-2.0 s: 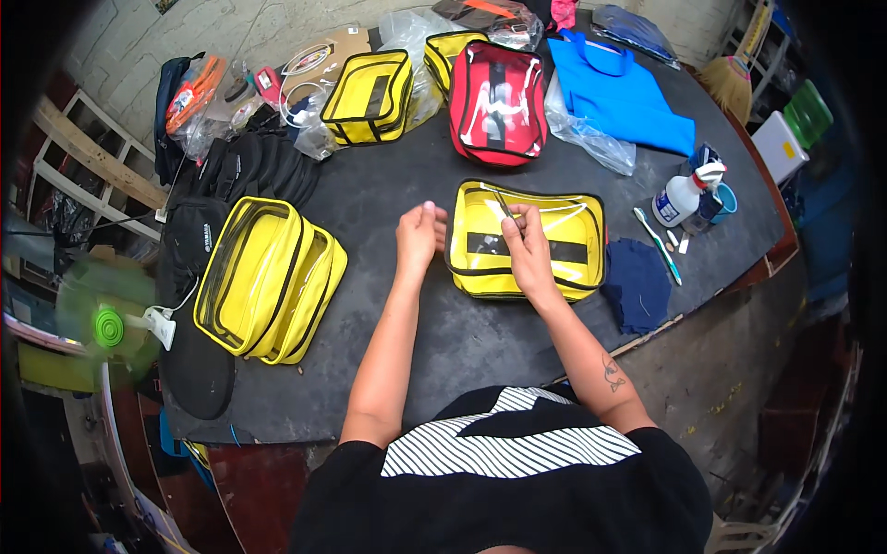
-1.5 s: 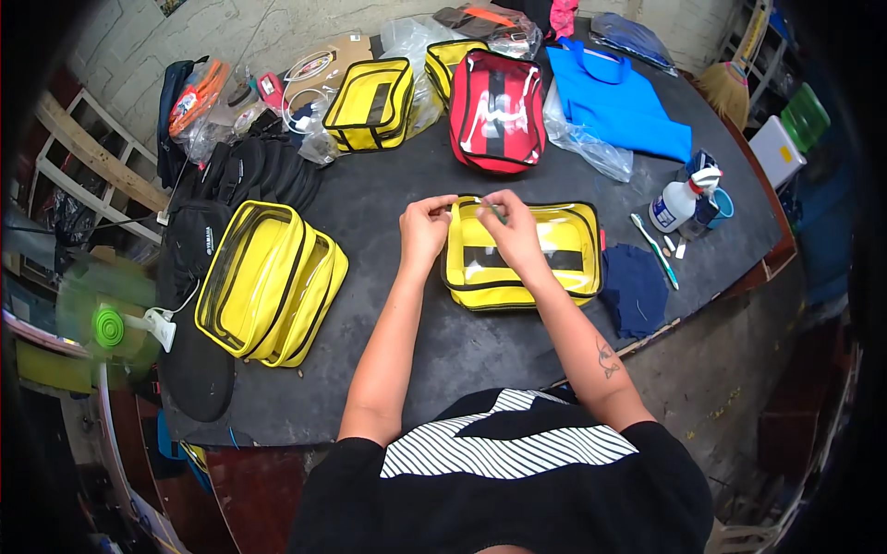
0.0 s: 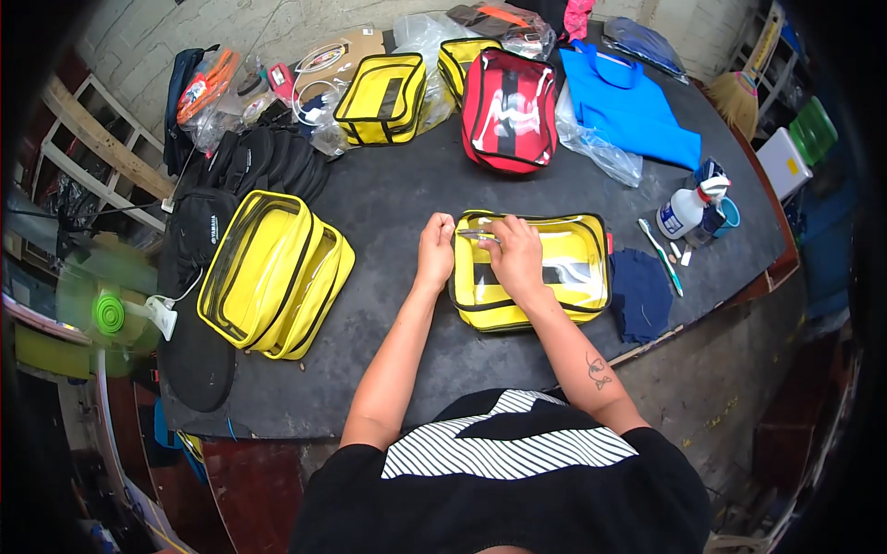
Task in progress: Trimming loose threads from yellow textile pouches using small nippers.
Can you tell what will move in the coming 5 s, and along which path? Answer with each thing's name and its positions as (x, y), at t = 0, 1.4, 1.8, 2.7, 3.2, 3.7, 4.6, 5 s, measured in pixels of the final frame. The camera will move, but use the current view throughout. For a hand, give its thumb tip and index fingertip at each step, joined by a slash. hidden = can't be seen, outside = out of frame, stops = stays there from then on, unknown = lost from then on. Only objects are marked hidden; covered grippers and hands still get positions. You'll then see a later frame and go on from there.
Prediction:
yellow pouch with black trim and clear front: (531, 269) (479, 169) (501, 154) (509, 146) (510, 152) (509, 147) (513, 159) (519, 167)
small thread nippers: (478, 235) (646, 176) (558, 178) (572, 166) (515, 165) (494, 177) (529, 155) (563, 162)
left hand: (449, 221)/(452, 228) (452, 167)/(453, 186) (448, 163)/(449, 148) (440, 170)/(450, 173) (452, 173)/(449, 167) (447, 165)/(453, 169) (442, 163)/(450, 165) (484, 168)/(475, 147)
right hand: (484, 242)/(488, 230) (632, 173)/(622, 173) (517, 192)/(536, 156) (525, 180)/(550, 153) (513, 177)/(536, 143) (498, 183)/(499, 162) (522, 171)/(534, 144) (534, 155)/(570, 129)

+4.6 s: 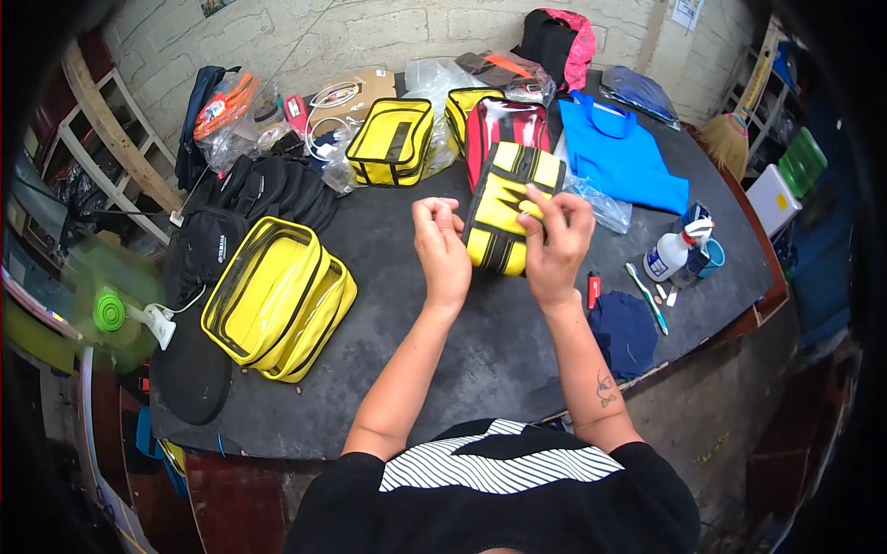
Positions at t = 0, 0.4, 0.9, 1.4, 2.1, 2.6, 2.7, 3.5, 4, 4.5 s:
yellow pouch with black trim and clear front: (510, 206) (515, 214) (503, 226) (507, 209) (507, 210) (508, 206) (507, 206) (510, 208) (505, 211) (499, 222)
small thread nippers: (524, 204) (555, 210) (524, 194) (538, 176) (505, 200) (515, 193) (507, 199) (515, 199) (499, 202) (553, 201)
left hand: (446, 208)/(453, 209) (483, 214)/(476, 195) (460, 186)/(464, 197) (475, 201)/(471, 195) (465, 181)/(473, 189) (478, 199)/(476, 194) (470, 189)/(467, 193) (477, 197)/(481, 192) (458, 180)/(471, 187) (492, 186)/(479, 180)
right hand: (518, 218)/(529, 194) (529, 204)/(562, 179) (522, 203)/(539, 176) (527, 182)/(543, 162) (514, 210)/(518, 193) (521, 202)/(525, 188) (518, 207)/(522, 194) (523, 206)/(531, 191) (515, 212)/(521, 196) (526, 200)/(561, 176)

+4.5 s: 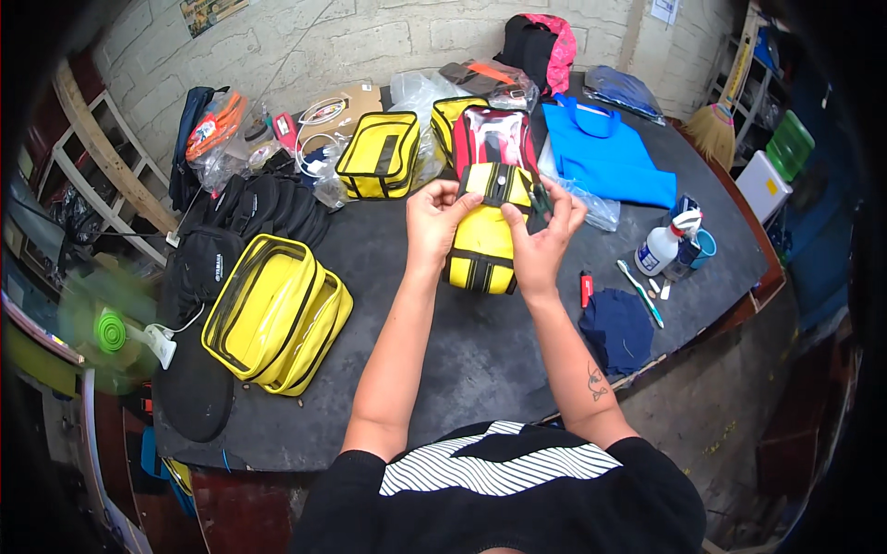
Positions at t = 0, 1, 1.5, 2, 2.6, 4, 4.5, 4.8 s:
yellow pouch with black trim and clear front: (488, 229) (499, 222) (498, 223) (500, 242) (492, 253) (494, 211) (512, 240) (510, 245)
small thread nippers: (539, 205) (503, 215) (493, 212) (562, 230) (529, 301) (560, 249) (583, 257) (580, 252)
left hand: (479, 194)/(467, 189) (453, 191)/(459, 202) (460, 198)/(463, 210) (480, 248)/(459, 220) (446, 265)/(454, 271) (505, 272)/(483, 231) (497, 273)/(495, 270) (478, 258)/(479, 250)
right hand: (513, 205)/(546, 180) (511, 225)/(515, 193) (508, 224)/(505, 203) (524, 231)/(533, 213) (504, 295)/(523, 266) (565, 239)/(543, 242) (545, 259)/(560, 262) (538, 251)/(554, 256)

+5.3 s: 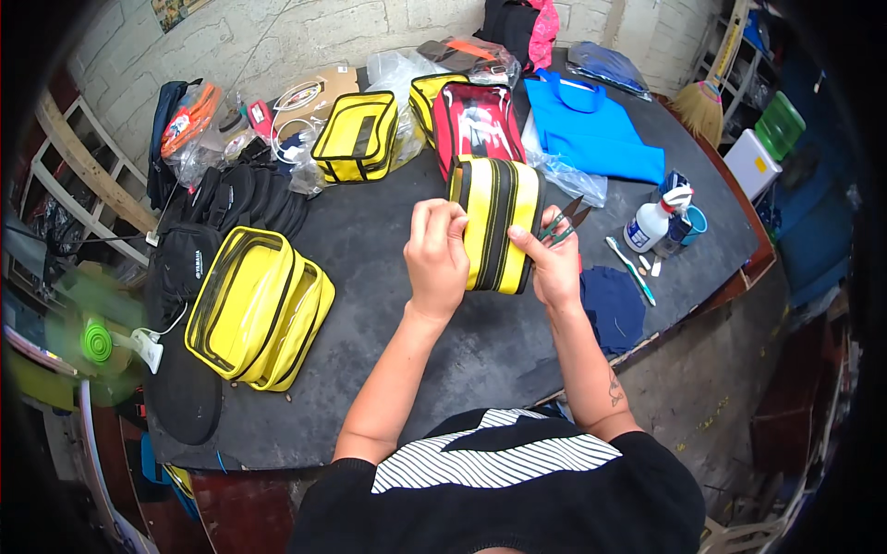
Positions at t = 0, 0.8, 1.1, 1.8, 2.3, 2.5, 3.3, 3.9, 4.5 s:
yellow pouch with black trim and clear front: (495, 223) (486, 226) (476, 250) (482, 258) (465, 225) (473, 269) (472, 258) (471, 266) (469, 247)
small thread nippers: (561, 222) (546, 215) (536, 252) (541, 256) (539, 267) (523, 305) (588, 290) (581, 257) (535, 281)
left hand: (458, 215)/(457, 212) (433, 205)/(445, 215) (462, 245)/(454, 247) (415, 221)/(414, 216) (358, 233)/(363, 226) (353, 253)/(344, 245) (392, 302)/(381, 260) (422, 298)/(389, 266) (423, 293)/(413, 258)
right hand: (512, 230)/(533, 226) (531, 217)/(538, 193) (528, 268)/(516, 245) (513, 279)/(522, 261) (528, 283)/(516, 265) (545, 300)/(529, 289) (558, 285)/(562, 267) (561, 250)/(554, 243) (514, 288)/(521, 272)

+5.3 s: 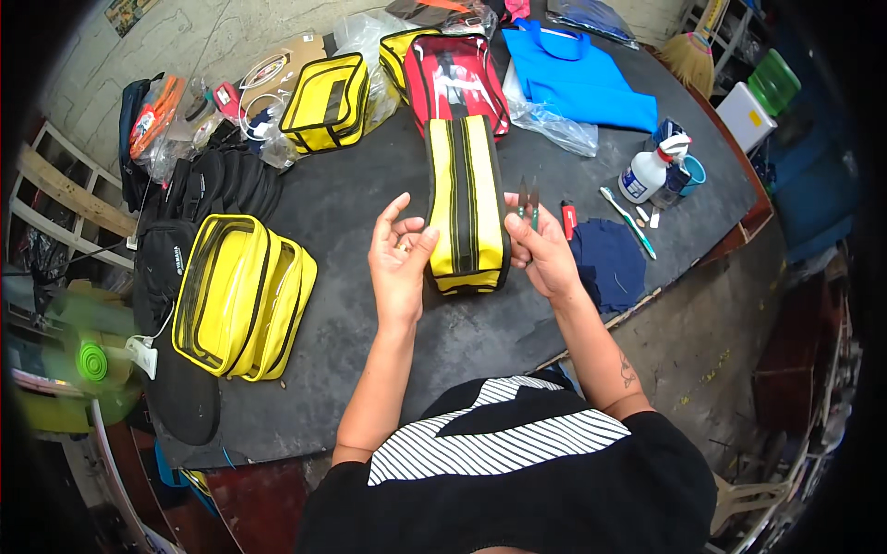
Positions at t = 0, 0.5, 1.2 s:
yellow pouch with black trim and clear front: (464, 204) (467, 168) (441, 158)
small thread nippers: (528, 208) (526, 145) (519, 132)
left hand: (438, 231)/(405, 195) (463, 155)/(488, 132) (481, 110)/(480, 111)
right hand: (507, 225)/(500, 200) (495, 172)/(499, 133) (485, 149)/(486, 130)

